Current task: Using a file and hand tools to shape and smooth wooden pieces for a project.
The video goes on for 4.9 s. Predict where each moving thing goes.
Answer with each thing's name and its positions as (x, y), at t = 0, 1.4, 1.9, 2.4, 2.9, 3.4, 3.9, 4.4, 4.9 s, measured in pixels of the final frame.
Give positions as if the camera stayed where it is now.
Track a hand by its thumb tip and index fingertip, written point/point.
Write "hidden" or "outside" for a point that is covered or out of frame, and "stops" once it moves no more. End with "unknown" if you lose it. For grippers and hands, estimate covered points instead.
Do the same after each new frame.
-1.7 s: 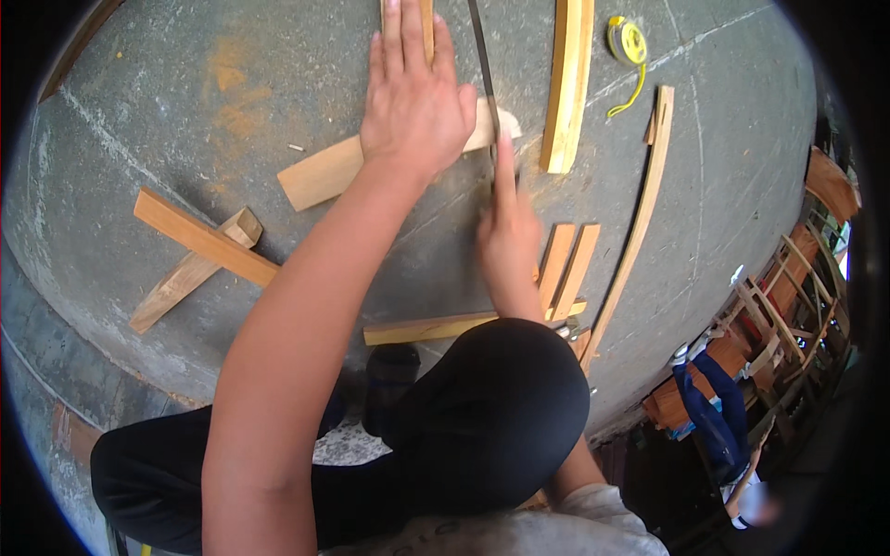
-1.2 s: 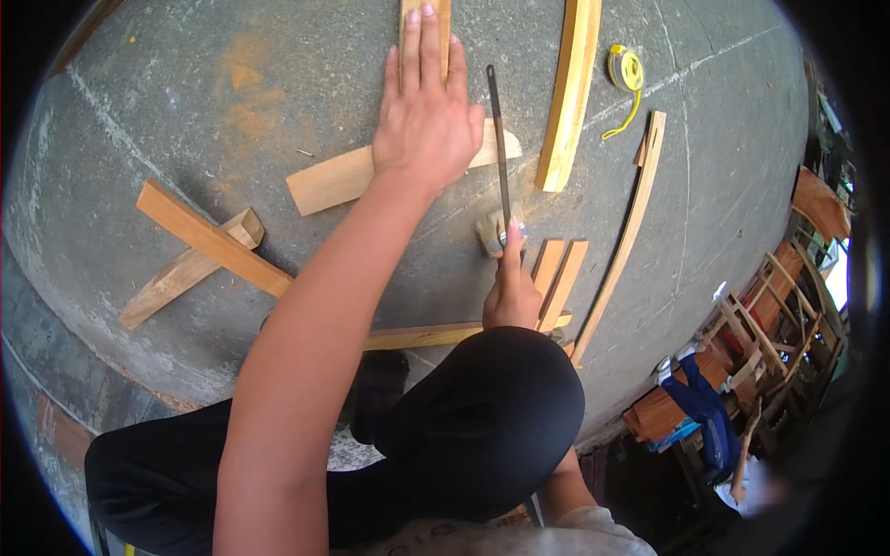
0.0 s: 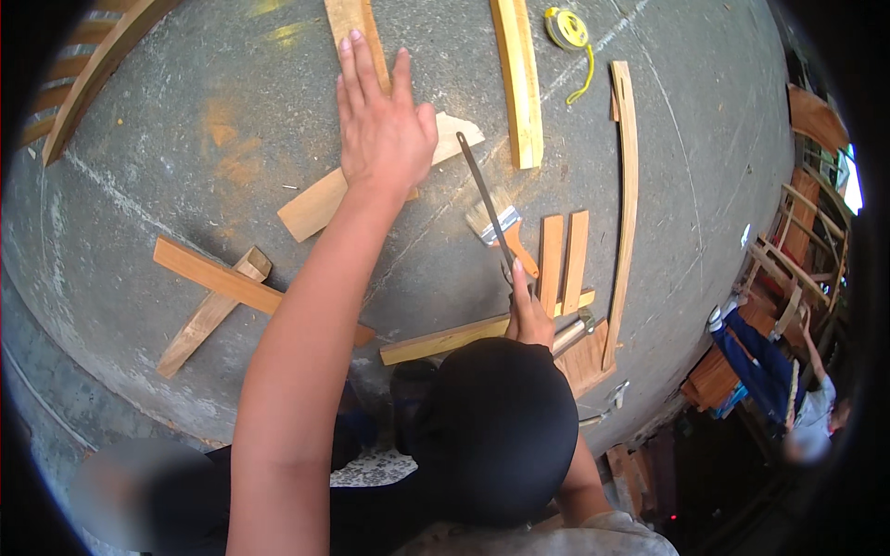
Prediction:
short pale wooden slat: (380, 172) (752, 535) outside outside outside outside (594, 513) (580, 535) (588, 550)
metal blade with black wrapped handle: (496, 227) (465, 233) stops
left hand: (418, 97)/(400, 47) (688, 424)/(833, 355) (607, 475)/(767, 462) (530, 463)/(636, 455) (534, 477)/(617, 464) (564, 550)/(613, 476) (662, 524)/(582, 388) (684, 518)/(564, 458) (709, 539)/(584, 471)
right hand: (520, 307)/(519, 261) outside/(678, 537) outside outside outside unknown

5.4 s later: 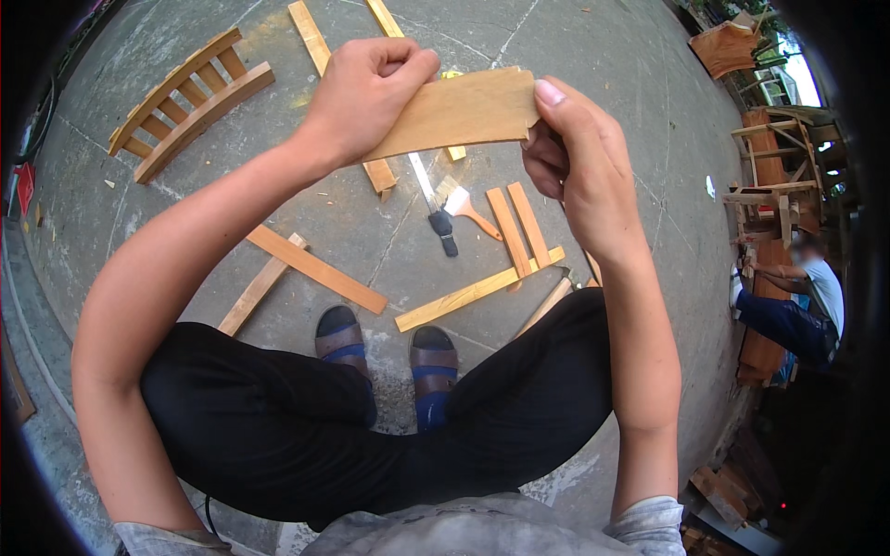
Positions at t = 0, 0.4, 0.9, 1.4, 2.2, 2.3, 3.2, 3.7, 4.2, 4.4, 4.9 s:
short pale wooden slat: (439, 114) (448, 108) (395, 111) (405, 133) (383, 172) (383, 171) (352, 146) (352, 146) (354, 156) (357, 155) (383, 153)
left hand: (436, 57)/(416, 90) (428, 55)/(416, 83) (383, 58)/(389, 85) (398, 81)/(395, 106) (404, 132)/(392, 144) (403, 135)/(388, 147) (368, 108)/(353, 126) (392, 161)/(350, 134) (384, 182)/(374, 151) (387, 185)/(376, 160) (414, 180)/(398, 158)
right hand: (550, 82)/(536, 144) (554, 70)/(533, 120) (497, 72)/(480, 111) (501, 110)/(511, 125) (473, 188)/(492, 193) (468, 195)/(490, 202) (515, 208)/(520, 160) (513, 195)/(512, 148) (506, 257)/(502, 218) (509, 281)/(508, 257) (459, 245)/(469, 231)

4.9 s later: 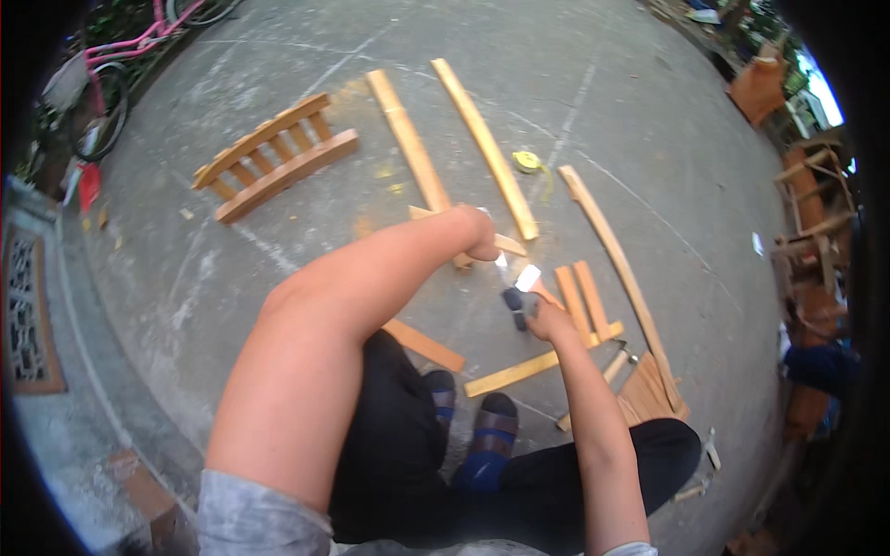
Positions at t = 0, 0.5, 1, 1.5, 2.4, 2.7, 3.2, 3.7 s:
short pale wooden slat: (469, 231) (432, 231) (436, 222) (426, 188) (420, 172) (443, 173) (433, 159) (430, 154)
metal blade with black wrapped handle: (508, 285) (507, 275) (506, 274) (523, 215) (508, 213) (540, 188) (609, 177) (543, 204)
left hand: (496, 258)/(481, 236) (456, 246)/(440, 222) (450, 245)/(442, 214) (454, 201)/(442, 180) (449, 178)/(437, 163) (467, 178)/(461, 175) (458, 165)/(446, 149) (455, 159)/(444, 143)
right hand: (531, 319)/(540, 306) (518, 319)/(531, 310) (507, 311)/(517, 305) (514, 267)/(515, 262) (528, 247)/(529, 248) (537, 238)/(535, 242) (575, 221)/(571, 214) (541, 234)/(545, 228)

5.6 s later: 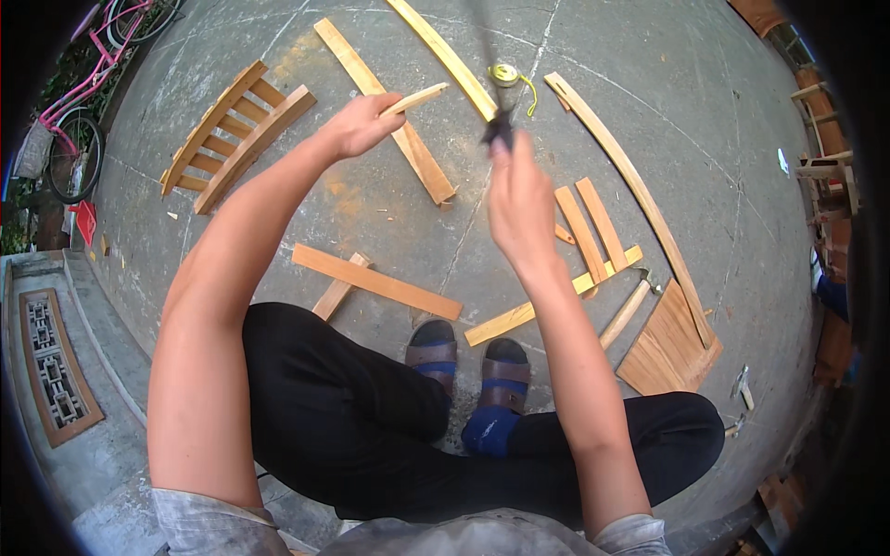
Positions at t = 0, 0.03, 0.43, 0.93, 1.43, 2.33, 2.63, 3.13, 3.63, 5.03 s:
short pale wooden slat: (385, 114) (388, 110) (391, 104) (387, 112) (382, 101) (385, 126) (414, 166) (408, 179) stops
metal blade with black wrapped handle: (494, 81) (521, 76) (547, 67) (485, 118) (553, 62) (503, 87) (503, 155) (475, 178) (477, 159) (461, 158)
left hand: (409, 115)/(395, 117) (408, 113)/(394, 115) (412, 110)/(400, 116) (408, 111)/(396, 116) (402, 105)/(392, 107) (427, 130)/(397, 115) (444, 156)/(419, 127) (428, 163)/(414, 140) (431, 142)/(408, 119) (433, 147)/(403, 123)
right hand: (500, 151)/(506, 144) (502, 148)/(506, 141) (529, 132)/(529, 131) (501, 156)/(510, 152) (532, 129)/(534, 128) (549, 111)/(554, 109) (528, 204)/(531, 198) (501, 221)/(495, 193) (502, 200)/(500, 170) (493, 207)/(474, 164)

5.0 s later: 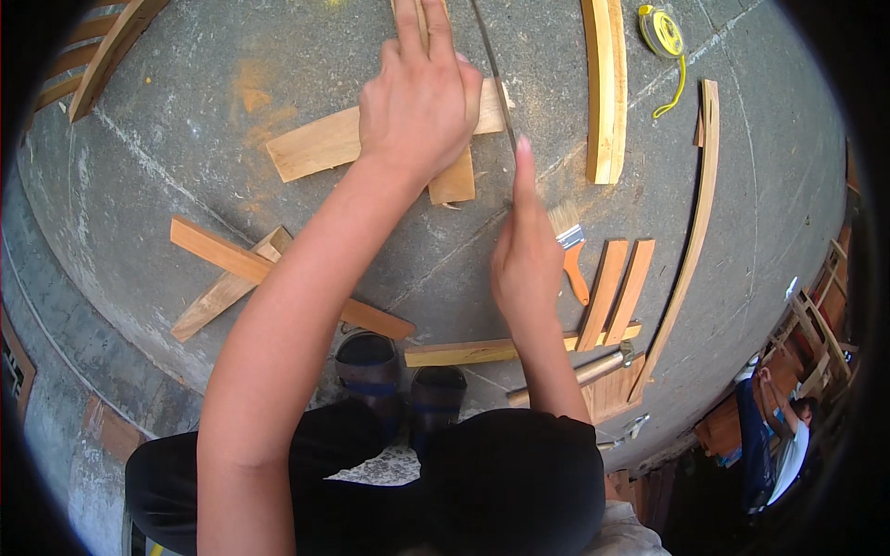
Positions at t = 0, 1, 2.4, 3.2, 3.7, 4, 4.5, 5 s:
short pale wooden slat: (388, 128) (386, 128) (388, 125) (387, 124) (390, 122) (385, 113) (362, 142) (387, 167)
metal blade with black wrapped handle: (506, 111) (501, 98) (509, 104) (505, 106) (496, 127) (497, 155) (480, 184) (521, 249)
left hand: (464, 68)/outside (463, 74)/outside (466, 73)/outside (463, 73)/outside (465, 71)/outside (461, 48)/outside (377, 165)/(378, 91) (411, 179)/(397, 155)
right hand: (514, 218)/(528, 147) (515, 204)/(525, 131) (505, 192)/(533, 130) (497, 181)/(521, 144) (498, 209)/(519, 174) (497, 217)/(508, 193) (495, 265)/(504, 241) (519, 315)/(528, 295)

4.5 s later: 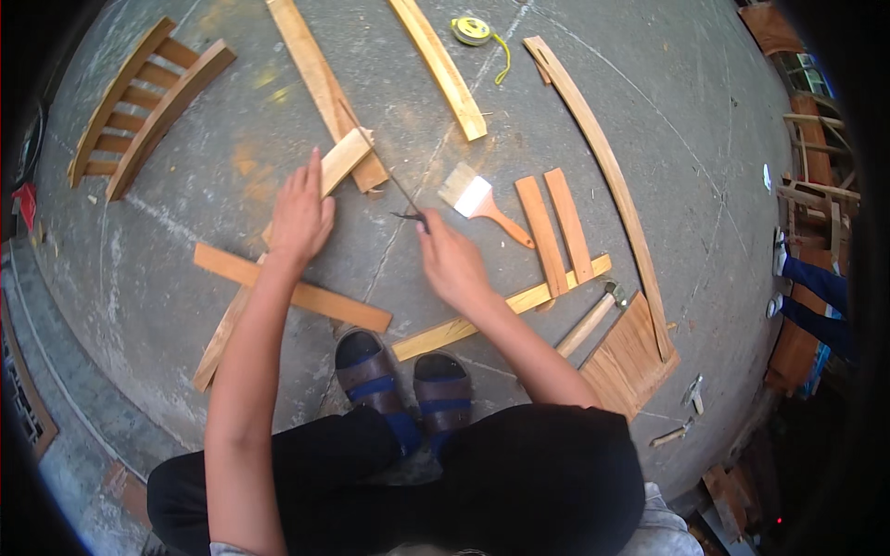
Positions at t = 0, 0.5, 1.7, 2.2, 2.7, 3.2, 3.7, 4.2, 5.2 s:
short pale wooden slat: (316, 183) (334, 193) (331, 189) (338, 192) (325, 197) (326, 189) (318, 193) (306, 186) (311, 196)
metal blade with black wrapped handle: (391, 177) (429, 201) (465, 181) (471, 167) (435, 213) (462, 215) (469, 199) (477, 190) (507, 152)
left hand: (330, 198)/(317, 149) (350, 194)/(340, 186) (341, 202)/(338, 171) (349, 209)/(348, 176) (342, 208)/(338, 179) (344, 199)/(336, 168) (339, 204)/(332, 173) (329, 197)/(316, 164) (330, 210)/(323, 175)
right hand: (426, 230)/(429, 215) (460, 261)/(465, 247) (483, 285)/(488, 260) (489, 263)/(492, 244) (462, 275)/(467, 258) (491, 259)/(487, 245) (485, 267)/(487, 249) (495, 261)/(499, 234) (512, 257)/(510, 235)

